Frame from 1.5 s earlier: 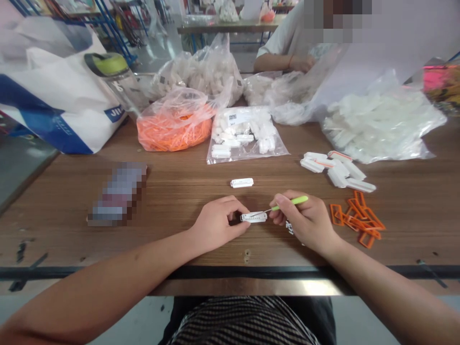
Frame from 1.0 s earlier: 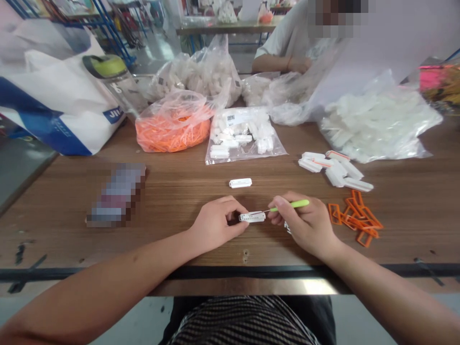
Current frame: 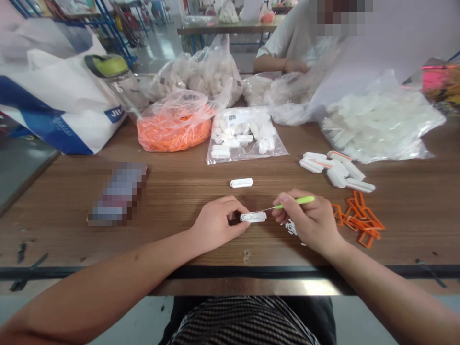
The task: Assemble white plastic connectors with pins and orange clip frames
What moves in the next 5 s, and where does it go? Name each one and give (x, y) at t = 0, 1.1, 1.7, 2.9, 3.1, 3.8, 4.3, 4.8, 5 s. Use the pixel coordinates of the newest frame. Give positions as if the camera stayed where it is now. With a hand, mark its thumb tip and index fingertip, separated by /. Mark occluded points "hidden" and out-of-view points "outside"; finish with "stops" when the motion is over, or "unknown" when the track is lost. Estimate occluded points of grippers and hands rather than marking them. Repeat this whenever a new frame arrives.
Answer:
green-handled metal pick: (284, 205) (276, 215) (282, 205) (283, 204) (280, 208) (286, 203) (284, 204) stops
right hand: (281, 196)/(275, 210) (273, 209)/(271, 222) (277, 196)/(273, 210) (278, 195)/(275, 209) (276, 200)/(274, 216) (280, 192)/(277, 207) (280, 193)/(276, 207) (280, 195)/(276, 209) (277, 197)/(274, 211)

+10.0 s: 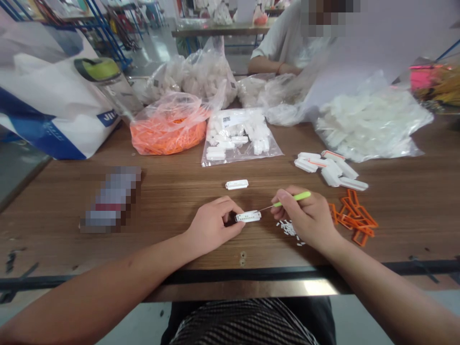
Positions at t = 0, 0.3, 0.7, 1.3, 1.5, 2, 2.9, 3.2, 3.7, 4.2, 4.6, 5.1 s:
green-handled metal pick: (283, 202) (282, 201) (282, 203) (277, 211) (288, 202) (282, 202) (285, 200) (285, 201) (279, 206) (284, 203) stops
right hand: (277, 191)/(273, 205) (276, 191)/(272, 204) (276, 194)/(272, 208) (273, 201)/(272, 217) (281, 193)/(276, 207) (275, 193)/(273, 207) (280, 190)/(275, 203) (279, 190)/(275, 204) (274, 199)/(272, 213) (278, 193)/(275, 208) stops

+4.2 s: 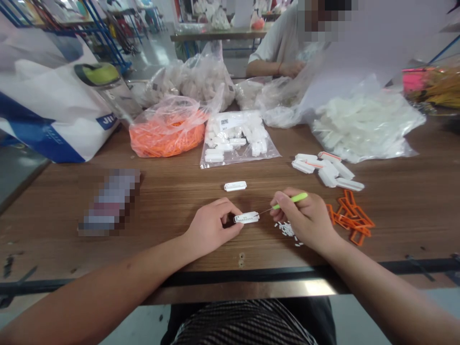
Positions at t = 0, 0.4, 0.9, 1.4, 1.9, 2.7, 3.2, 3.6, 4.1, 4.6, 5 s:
right hand: (276, 194)/(273, 209) (274, 192)/(272, 208) (276, 192)/(273, 207) (270, 203)/(271, 219) (279, 190)/(275, 205) (275, 192)/(272, 207) (279, 192)/(275, 207) (275, 193)/(273, 208) (279, 192)/(274, 207) (276, 191)/(274, 205) (272, 200)/(272, 215)

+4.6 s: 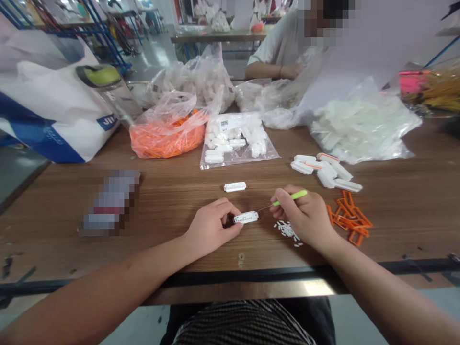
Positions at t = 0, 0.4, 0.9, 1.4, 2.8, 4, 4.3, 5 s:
right hand: (275, 191)/(273, 206) (271, 200)/(271, 216) (278, 189)/(275, 204) (272, 191)/(271, 206) (274, 190)/(271, 205) (273, 191)/(270, 206) (270, 199)/(268, 213) (271, 201)/(269, 215)

